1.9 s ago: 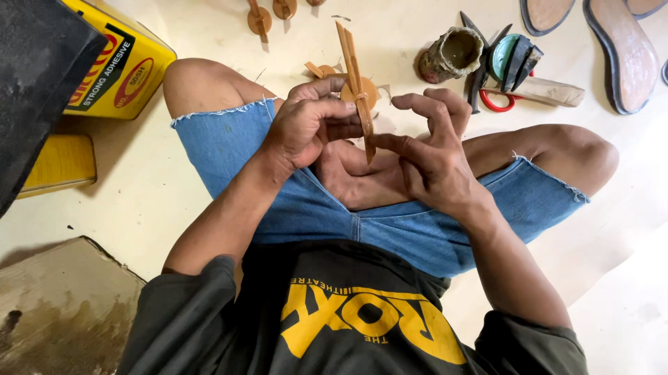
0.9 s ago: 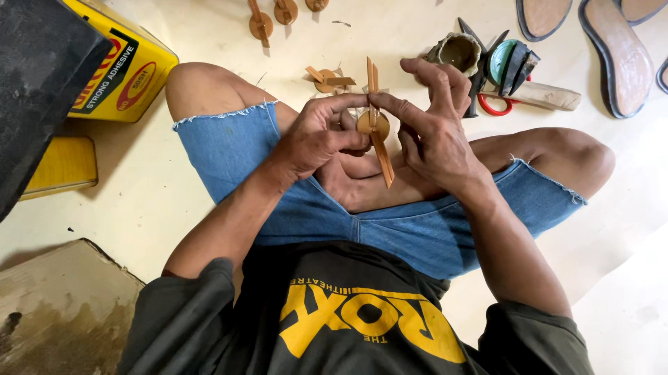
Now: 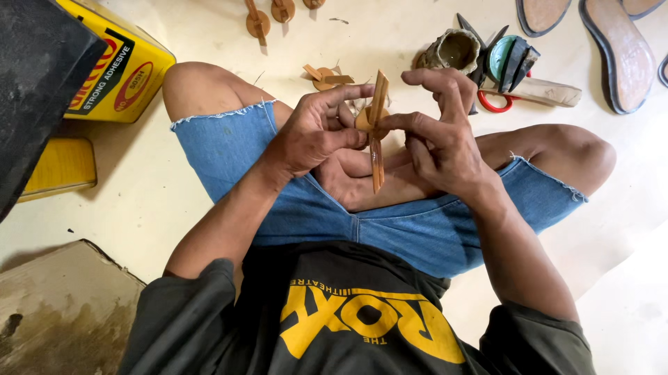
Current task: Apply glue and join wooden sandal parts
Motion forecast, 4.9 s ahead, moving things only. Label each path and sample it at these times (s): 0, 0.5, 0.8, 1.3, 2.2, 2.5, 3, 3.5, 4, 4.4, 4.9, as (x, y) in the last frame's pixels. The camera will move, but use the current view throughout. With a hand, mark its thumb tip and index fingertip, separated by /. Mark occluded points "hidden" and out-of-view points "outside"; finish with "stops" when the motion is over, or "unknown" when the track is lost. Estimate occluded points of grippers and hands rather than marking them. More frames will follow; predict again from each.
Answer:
tan disc with strap: (373, 122) (337, 75) (379, 28) outside outside stops
tan disc with strap: (325, 78) hidden hidden hidden (320, 72) (333, 61) (390, 90) (366, 127) (359, 129) (363, 131) (368, 136)
left hand: (366, 138)/(377, 90) (336, 86)/(328, 71) (373, 38)/(362, 28) outside (314, 76)/(317, 71) (325, 68)/(326, 58) (370, 99)/(373, 86) (372, 136)/(365, 79) (361, 133)/(365, 99) (366, 134)/(373, 101) (363, 134)/(371, 100)
right hand: (423, 131)/(378, 127) (503, 71)/(493, 61) (537, 53)/(543, 32) (518, 47)/(525, 15) (465, 42)/(484, 29) (470, 70)/(480, 61) (395, 87)/(467, 10) (380, 111)/(454, 25) (379, 115)/(426, 52) (385, 133)/(359, 93) (396, 115)/(370, 98)

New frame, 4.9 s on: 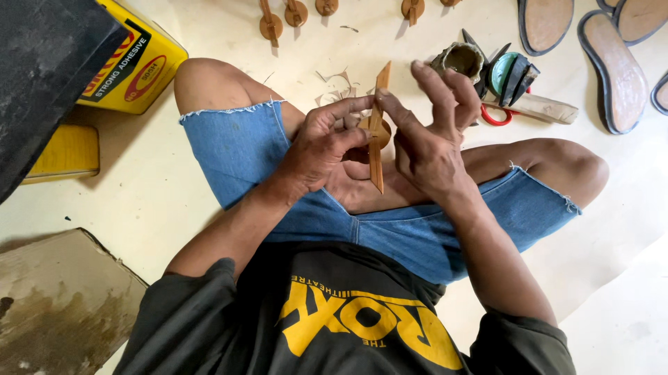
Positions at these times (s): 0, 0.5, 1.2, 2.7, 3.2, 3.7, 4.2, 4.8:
tan disc with strap: (376, 132) (376, 123) (373, 113) (374, 100) (374, 106) (368, 95) (375, 108) (385, 124)
left hand: (370, 132)/(379, 101) (367, 131)/(381, 99) (362, 124)/(369, 96) (361, 107)/(360, 81) (360, 115)/(358, 87) (356, 104)/(353, 81) (365, 116)/(366, 89) (373, 129)/(387, 98)
right hand: (403, 115)/(379, 97) (411, 126)/(371, 127) (403, 131)/(376, 126) (405, 129)/(371, 123) (410, 123)/(375, 119) (385, 141)/(371, 142) (416, 120)/(377, 116) (404, 106)/(391, 84)

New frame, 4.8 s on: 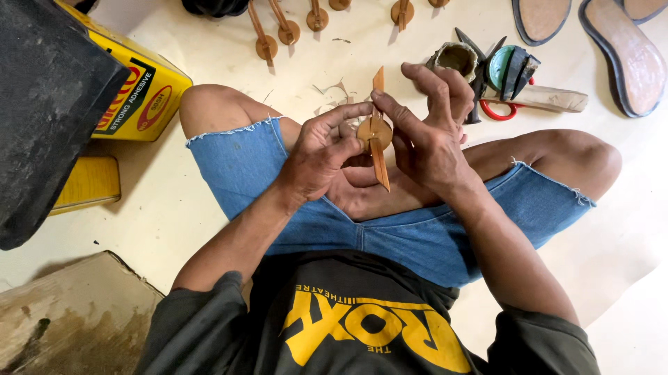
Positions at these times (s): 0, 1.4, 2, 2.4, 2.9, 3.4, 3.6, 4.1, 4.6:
tan disc with strap: (375, 133) (366, 122) (348, 106) (272, 54) (240, 47) (234, 56) stops
crusty glue jar: (454, 63) (454, 63) (454, 63) (454, 63) (454, 63) (454, 63) (454, 63) (444, 62) (412, 67)
green lid with black pieces on top: (511, 71) (511, 71) (511, 71) (511, 71) (511, 71) (511, 71) (511, 71) (511, 71) (506, 58)
left hand: (362, 139)/(375, 107) (356, 133)/(365, 98) (344, 119)/(339, 87) (273, 70)/(261, 52) (237, 48)/(234, 38) (198, 18)/outside (399, 58)/(393, 3) (446, 93)/(444, 33) (419, 96)/(407, 36)
right hand: (389, 115)/(373, 95) (398, 129)/(365, 131) (383, 138)/(356, 137) (447, 103)/(431, 92) (460, 70)/(473, 33) (445, 104)/(464, 45) (441, 116)/(456, 62) (493, 96)/(504, 58) (487, 70)/outside

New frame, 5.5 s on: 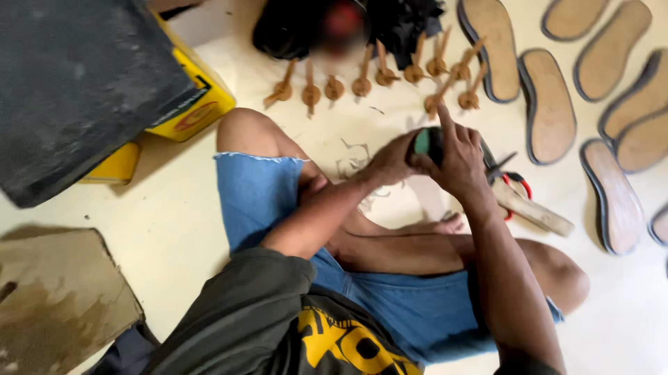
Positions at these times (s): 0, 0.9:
crusty glue jar: (415, 152) (226, 37)
green lid with black pieces on top: (428, 146) (221, 13)
left hand: (429, 175)/(429, 129) (255, 35)/(221, 29)
right hand: (409, 158)/(445, 100) (497, 125)/(549, 93)

